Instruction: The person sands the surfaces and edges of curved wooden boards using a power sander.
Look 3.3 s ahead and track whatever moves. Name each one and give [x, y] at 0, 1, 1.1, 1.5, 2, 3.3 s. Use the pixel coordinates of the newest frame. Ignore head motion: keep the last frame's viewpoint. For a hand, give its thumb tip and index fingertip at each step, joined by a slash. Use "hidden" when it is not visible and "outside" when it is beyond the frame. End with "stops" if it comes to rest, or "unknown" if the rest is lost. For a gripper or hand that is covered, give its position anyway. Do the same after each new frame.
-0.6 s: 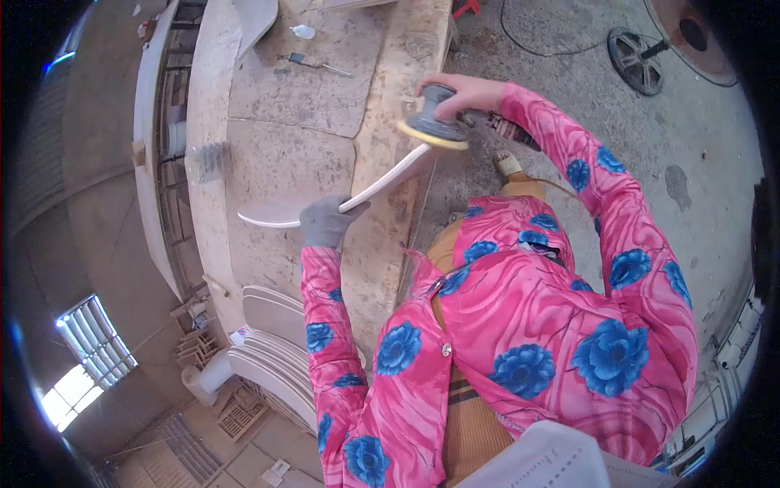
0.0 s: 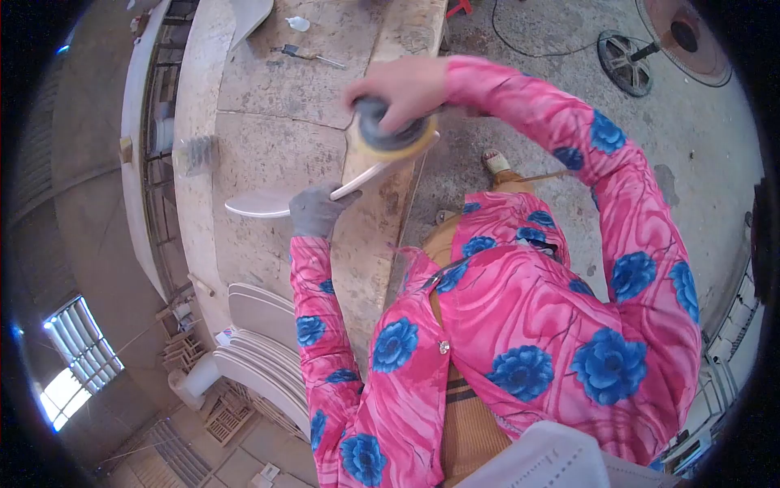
grey power sander with yellow pad: [392, 127] [375, 136] [415, 111] [465, 133] [444, 169] [401, 151]
curved wooden board: [331, 195] [332, 191] [334, 190] [335, 190] [333, 199] [330, 141]
left hand: [359, 195]/[340, 192] [360, 189]/[342, 187] [361, 188]/[345, 187] [356, 192]/[342, 186] [366, 178]/[344, 163] [333, 244]/[329, 235]
right hand: [389, 126]/[352, 108] [385, 154]/[355, 132] [417, 108]/[396, 77] [463, 131]/[457, 110] [452, 171]/[433, 147] [408, 166]/[384, 144]

